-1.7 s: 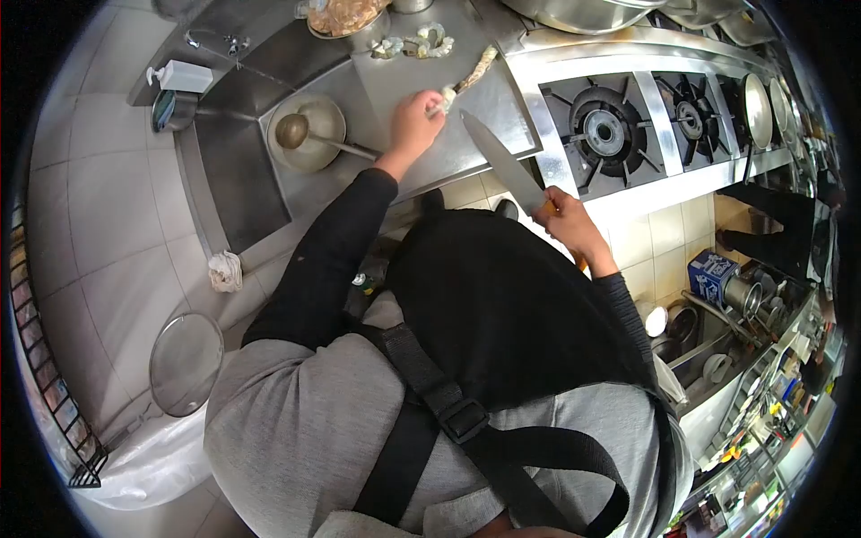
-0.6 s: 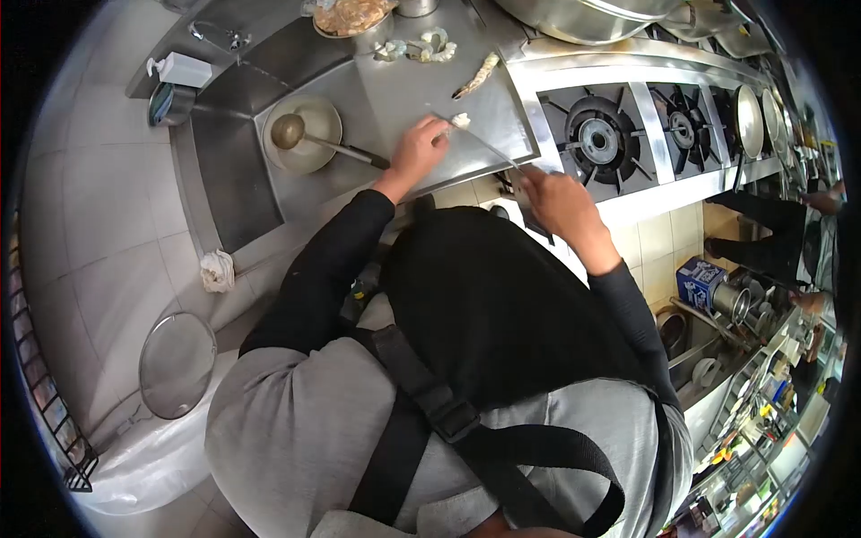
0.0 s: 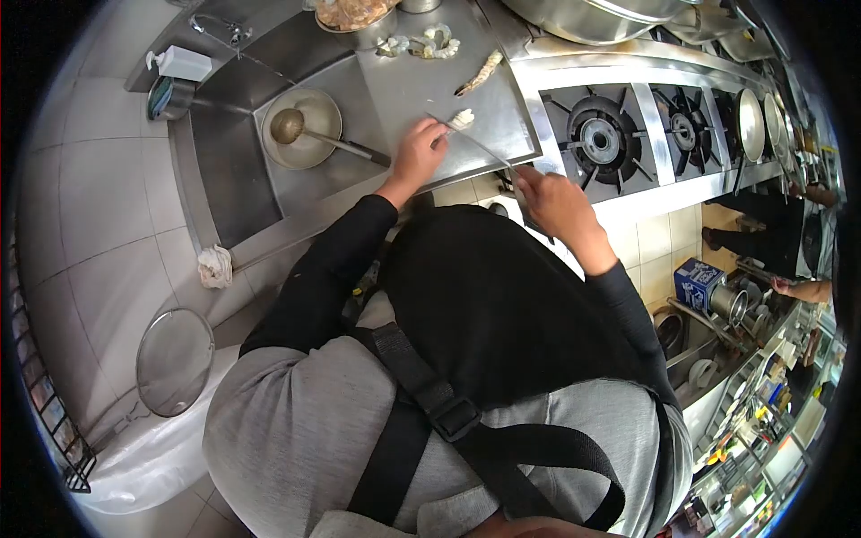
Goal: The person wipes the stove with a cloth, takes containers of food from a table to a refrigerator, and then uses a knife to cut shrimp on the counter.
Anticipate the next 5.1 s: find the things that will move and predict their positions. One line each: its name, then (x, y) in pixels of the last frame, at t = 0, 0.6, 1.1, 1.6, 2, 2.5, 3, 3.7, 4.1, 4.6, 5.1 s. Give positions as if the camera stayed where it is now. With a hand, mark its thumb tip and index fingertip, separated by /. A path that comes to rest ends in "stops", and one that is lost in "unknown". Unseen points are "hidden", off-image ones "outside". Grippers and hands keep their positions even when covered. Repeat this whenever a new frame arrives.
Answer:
large kitchen knife: (498, 159) (485, 156) (487, 161) (551, 146) (535, 168) (530, 174) (519, 165) (512, 171) (507, 164) (495, 162) (498, 164)
peeled raw shrimp: (459, 121) (458, 121) (454, 119) (497, 89) stops
peeled raw shrimp: hidden hidden hidden hidden hidden hidden hidden (423, 60) (433, 113) stops
left hand: (444, 138)/(447, 130) (441, 141)/(442, 133) (441, 138)/(437, 133) (491, 92)/(486, 81) (433, 33)/(438, 19) outside outside (413, 72)/(416, 64) (429, 119)/(425, 113) (435, 110)/(426, 104) (434, 110)/(426, 103)
right hand: (522, 182)/(522, 172) (514, 180)/(513, 169) (520, 188)/(520, 180) (578, 195)/(579, 182) (567, 211)/(563, 206) (560, 210)/(557, 207) (548, 195)/(546, 192) (542, 194)/(539, 202) (528, 183)/(529, 180) (516, 185)/(518, 179) (519, 185)/(522, 177)

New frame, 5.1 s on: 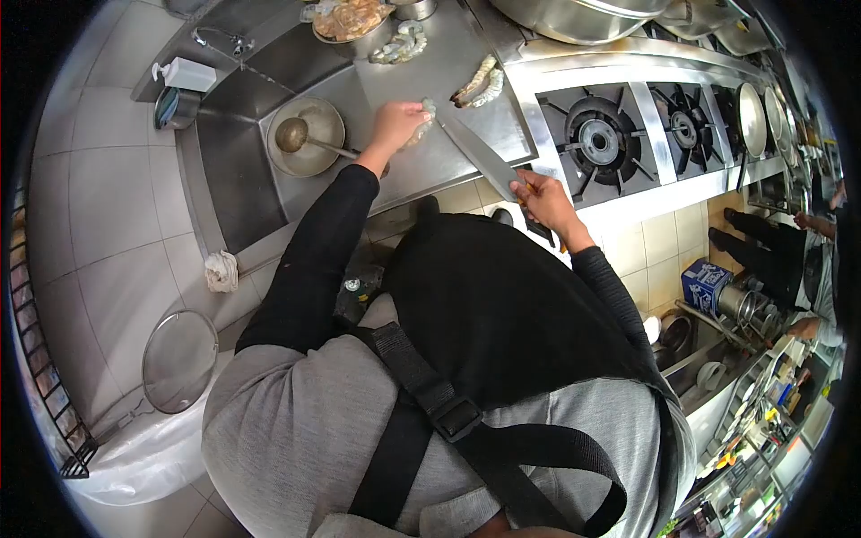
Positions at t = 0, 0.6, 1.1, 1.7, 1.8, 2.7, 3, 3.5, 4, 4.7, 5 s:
large kitchen knife: (494, 167) (508, 181) (485, 150) (483, 157) (471, 147) (459, 152) (460, 156) (454, 157) (511, 128) (496, 162) (505, 165)
peeled raw shrimp: (425, 120) (434, 115) (443, 122) (444, 124) (444, 123) (441, 127) (440, 126) (435, 126) (440, 103) (458, 60) (458, 60)
left hand: (429, 116)/(422, 109) (435, 121)/(430, 111) (435, 136)/(442, 127) (433, 137)/(433, 130) (433, 140)/(434, 133) (425, 145)/(424, 137) (424, 145)/(421, 139) (423, 146)/(418, 144) (442, 114)/(431, 105) outside outside
right hand: (515, 187)/(518, 179) (531, 215)/(534, 202) (509, 177)/(507, 159) (504, 180)/(501, 162) (498, 175)/(494, 159) (485, 178)/(481, 160) (487, 180)/(484, 160) (483, 181)/(476, 163) (550, 173)/(547, 156) (524, 208)/(526, 191) (518, 211)/(522, 201)

